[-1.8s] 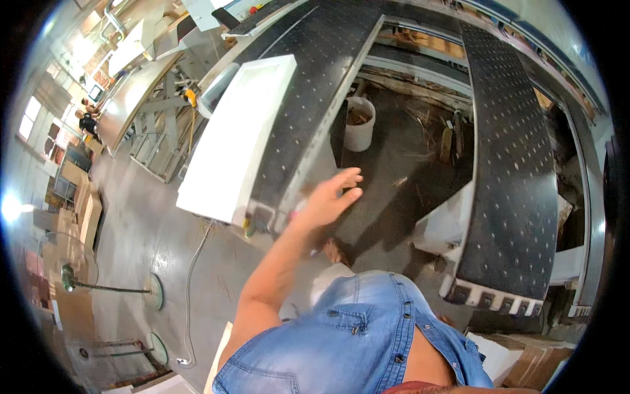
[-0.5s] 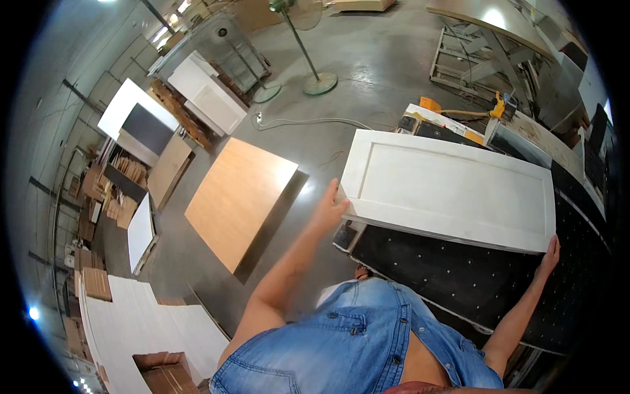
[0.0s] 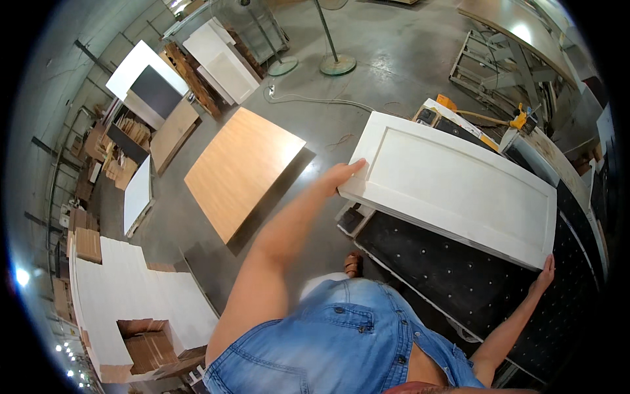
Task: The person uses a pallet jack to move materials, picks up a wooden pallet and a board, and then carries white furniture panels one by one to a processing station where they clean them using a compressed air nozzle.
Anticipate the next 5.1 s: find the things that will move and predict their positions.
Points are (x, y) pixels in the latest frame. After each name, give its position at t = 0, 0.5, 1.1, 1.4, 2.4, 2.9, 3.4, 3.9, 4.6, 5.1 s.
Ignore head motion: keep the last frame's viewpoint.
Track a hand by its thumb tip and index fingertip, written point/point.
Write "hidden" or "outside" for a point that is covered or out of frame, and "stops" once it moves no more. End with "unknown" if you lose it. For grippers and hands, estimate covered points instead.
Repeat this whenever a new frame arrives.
white cabinet door panel: (458, 189) (342, 176) (280, 152) (250, 121) (174, 138) (185, 149) (196, 155) (203, 154) (207, 149) (206, 148)
left hand: (360, 160)/(354, 172) (287, 157)/(289, 166) (268, 152)/(272, 161) (231, 139)/(237, 146) (159, 185)/(164, 190) (174, 184)/(176, 192) (184, 185)/(185, 193) (190, 191)/(191, 196) (194, 186)/(195, 188) (196, 181)/(196, 183)
right hand: (550, 256)/(550, 254) (504, 264)/(500, 263) (446, 215)/(452, 226) (389, 124)/(399, 141) (215, 95)/(227, 100) (218, 121)/(225, 126) (225, 131)/(232, 135) (229, 135)/(234, 137) (232, 131)/(238, 133) (233, 126)/(239, 129)

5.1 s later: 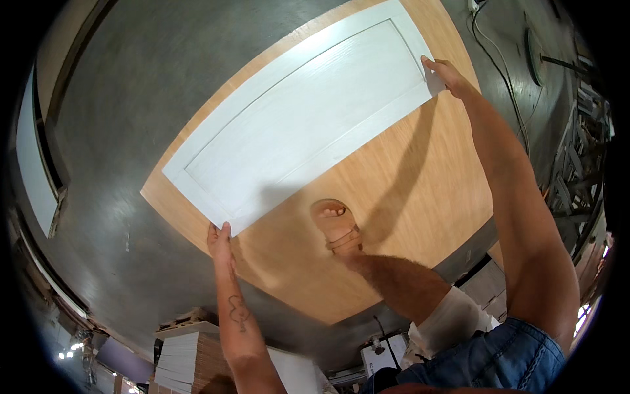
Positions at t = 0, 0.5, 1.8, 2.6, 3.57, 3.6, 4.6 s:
white cabinet door panel: (300, 116) (299, 119) (329, 108) stops
left hand: (227, 224)/(220, 216) (229, 224)/(223, 215) (447, 368)/(436, 362) (538, 246)/(530, 240) (583, 240)/(581, 242) (587, 239)/(585, 241) (577, 221)/(558, 231)
right hand: (423, 58)/(424, 70) (421, 57)/(424, 69) (533, 270)/(528, 268) (592, 172)/(587, 167) unknown

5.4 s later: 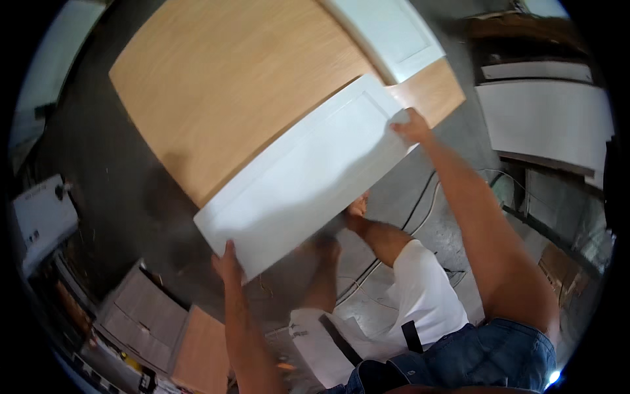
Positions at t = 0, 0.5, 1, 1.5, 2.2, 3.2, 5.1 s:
white cabinet door panel: (307, 175) (325, 162) (312, 215) (297, 238) (95, 301) hidden hidden
left hand: (229, 242)/(223, 244) (237, 225)/(228, 231) (228, 295)/(221, 292) outside/(189, 385) unknown
right hand: (392, 126)/(404, 112) (397, 122)/(406, 111) (429, 159)/(442, 143) (523, 229)/(535, 187) unknown

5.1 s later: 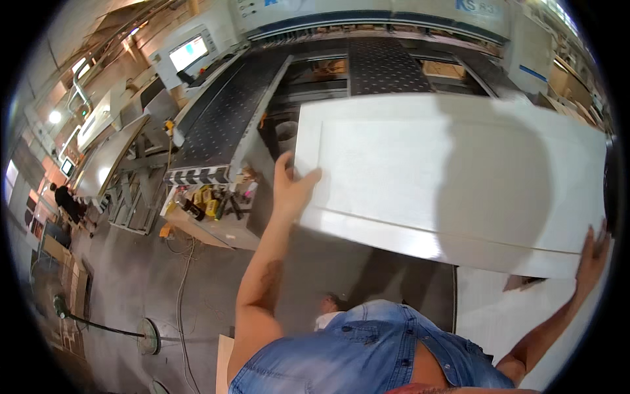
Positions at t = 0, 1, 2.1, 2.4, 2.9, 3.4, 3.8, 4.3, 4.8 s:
white cabinet door panel: (448, 182) (381, 152) (392, 149) stops
orange air nozzle with yellow hose: (169, 127) (169, 127) hidden hidden (415, 15) (532, 53) (539, 58) outside outside
left hand: (317, 172)/(293, 155) (288, 134)/(285, 130) (200, 89)/(198, 90) (206, 68)/(209, 64) (435, 30)/(433, 27) (546, 82)/(540, 69) (552, 94)/(545, 72) (513, 31)/(519, 36) (522, 35)/(515, 27)
right hand: (593, 234)/(605, 221) (396, 140)/(407, 134) (382, 172)/(405, 178) (388, 188)/(410, 196) (389, 286)/(404, 296) (369, 336)/(376, 347) (374, 316)/(382, 328) (367, 313)/(376, 324) (375, 300)/(384, 310)

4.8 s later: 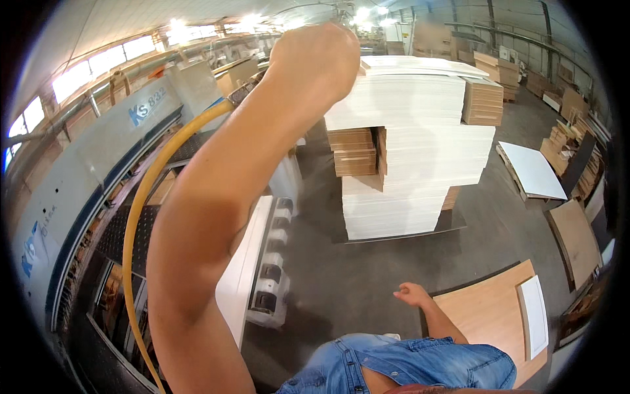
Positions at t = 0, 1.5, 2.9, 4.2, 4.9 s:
orange air nozzle with yellow hose: (258, 79) (268, 170) hidden (516, 160) (501, 72)
left hand: (348, 61)/(326, 59) (320, 164)/(319, 156) unknown
right hand: (395, 296)/(403, 288) (385, 261)/(387, 254) (310, 329)/(303, 322) (528, 165)/(521, 165) (514, 77)/(517, 87)

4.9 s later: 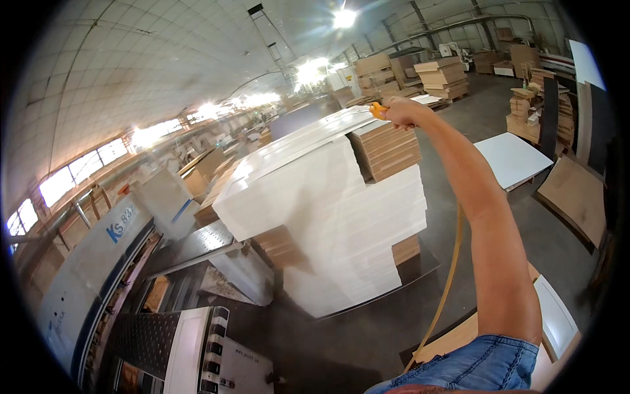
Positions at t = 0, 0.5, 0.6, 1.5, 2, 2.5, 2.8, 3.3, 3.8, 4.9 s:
orange air nozzle with yellow hose: (378, 110) (412, 94) (424, 101) (483, 178) (451, 265) (369, 302) (279, 366) (205, 369) (143, 358) hidden
left hand: (356, 373)/(349, 370) (357, 373)/(351, 371) (357, 374)/(352, 372) outside outside outside outside outside unknown
right hand: (383, 114)/(395, 123) (418, 101)/(422, 107) (430, 107)/(432, 115) (483, 185)/(484, 188) (453, 268)/(456, 270) (365, 304)/(373, 305) (286, 363)/(286, 366) unknown

